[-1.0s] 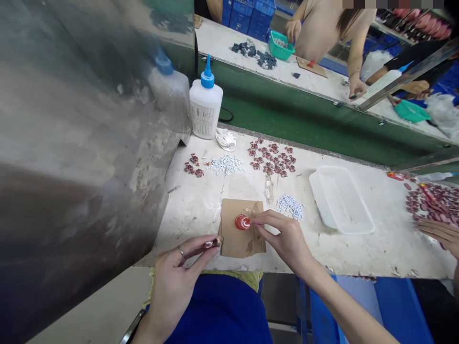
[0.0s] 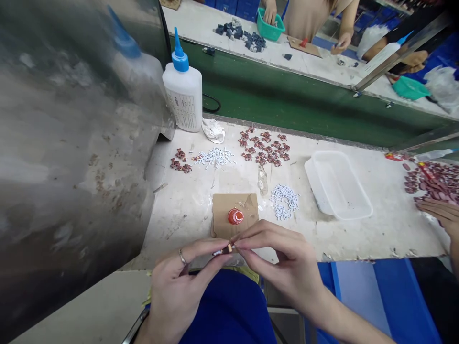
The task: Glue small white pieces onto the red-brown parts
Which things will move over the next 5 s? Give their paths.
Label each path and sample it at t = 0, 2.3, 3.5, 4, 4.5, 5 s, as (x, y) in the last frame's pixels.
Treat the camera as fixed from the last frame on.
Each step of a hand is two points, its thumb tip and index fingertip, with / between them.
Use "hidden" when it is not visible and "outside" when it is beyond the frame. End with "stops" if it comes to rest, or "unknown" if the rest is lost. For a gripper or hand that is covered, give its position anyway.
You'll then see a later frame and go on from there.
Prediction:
small red-brown part: hidden hidden hidden hidden (154, 309) (218, 259)
tiny white piece: hidden hidden (270, 223) (243, 217) (242, 216) (235, 250)
right hand: (242, 250)/(234, 251) (281, 223)/(274, 222) (282, 233)/(269, 227) (251, 219)/(246, 220) (250, 217)/(242, 219) (243, 252)/(238, 253)

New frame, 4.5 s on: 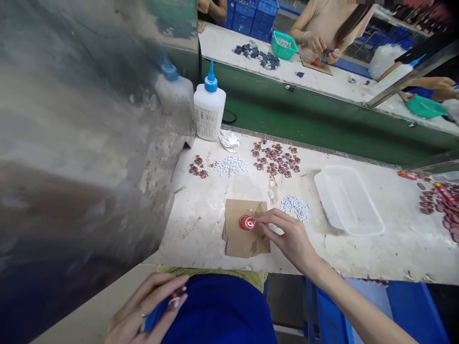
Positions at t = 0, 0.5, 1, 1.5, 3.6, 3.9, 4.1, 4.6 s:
small red-brown part: (176, 298) (236, 257) (242, 256) (246, 257) hidden hidden hidden hidden
small red-brown part: hidden hidden hidden hidden hidden hidden (214, 260) (229, 250)
tiny white piece: (255, 222) (253, 251) (248, 253) hidden hidden hidden hidden hidden
left hand: (179, 297)/(185, 279) (240, 260)/(243, 252) (244, 262)/(248, 256) (251, 263)/(254, 257) unknown
right hand: (263, 223)/(255, 224) (260, 253)/(257, 253) (256, 260)/(245, 259) (269, 268)/(256, 256) (285, 228)/(279, 228) (267, 226)/(262, 228) (262, 225)/(254, 225) (262, 231)/(256, 229)

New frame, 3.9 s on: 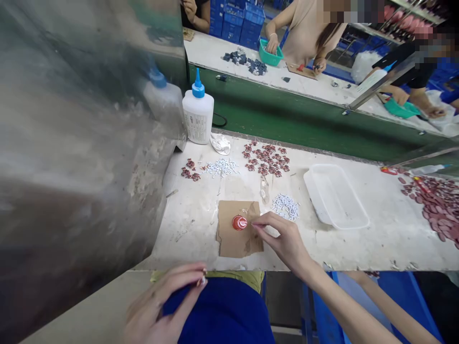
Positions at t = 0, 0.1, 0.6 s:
small red-brown part: hidden (207, 261) (221, 251)

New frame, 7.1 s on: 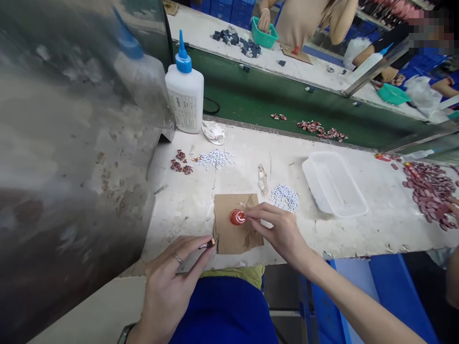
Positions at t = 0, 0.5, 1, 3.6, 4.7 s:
small red-brown part: (209, 245) (227, 249) (228, 248) hidden hidden
small red-brown part: hidden hidden hidden (182, 284) (213, 254)
tiny white piece: hidden hidden hidden (247, 215) (249, 225)
left hand: (209, 250)/(212, 241) (228, 252)/(233, 244) (227, 251)/(232, 246) (178, 289)/(181, 277) (207, 253)/(217, 240)
right hand: (251, 218)/(243, 218) (245, 244)/(240, 246) (244, 252)/(231, 248) (253, 218)/(249, 218) (254, 226)/(250, 227)

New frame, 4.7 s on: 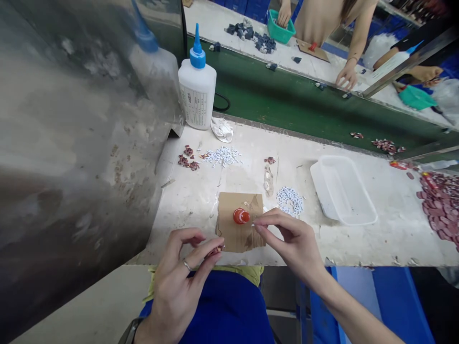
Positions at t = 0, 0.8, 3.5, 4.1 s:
small red-brown part: (216, 250) (223, 265) hidden hidden
small red-brown part: hidden hidden (182, 268) (216, 248)
tiny white piece: (253, 226) (236, 262) hidden hidden
left hand: (210, 249)/(221, 237) (228, 270)/(230, 265) (184, 272)/(182, 261) (214, 251)/(222, 242)
right hand: (258, 227)/(254, 227) (243, 264)/(235, 265) (257, 217)/(253, 219) (259, 224)/(254, 225)

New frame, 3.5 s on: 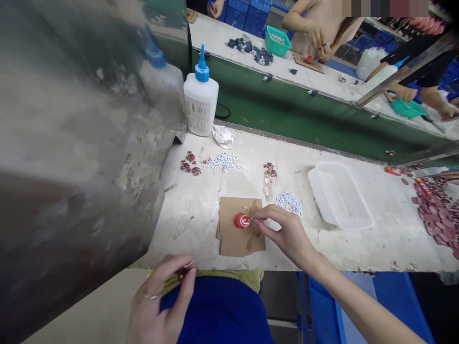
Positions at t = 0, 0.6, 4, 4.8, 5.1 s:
small red-brown part: (184, 271) (218, 251) hidden hidden hidden
left hand: (186, 275)/(184, 264) (216, 254)/(224, 244) unknown
right hand: (257, 221)/(253, 223) (259, 227)/(254, 228) (281, 224)/(278, 227) (271, 219)/(264, 219) (279, 223)/(268, 220)

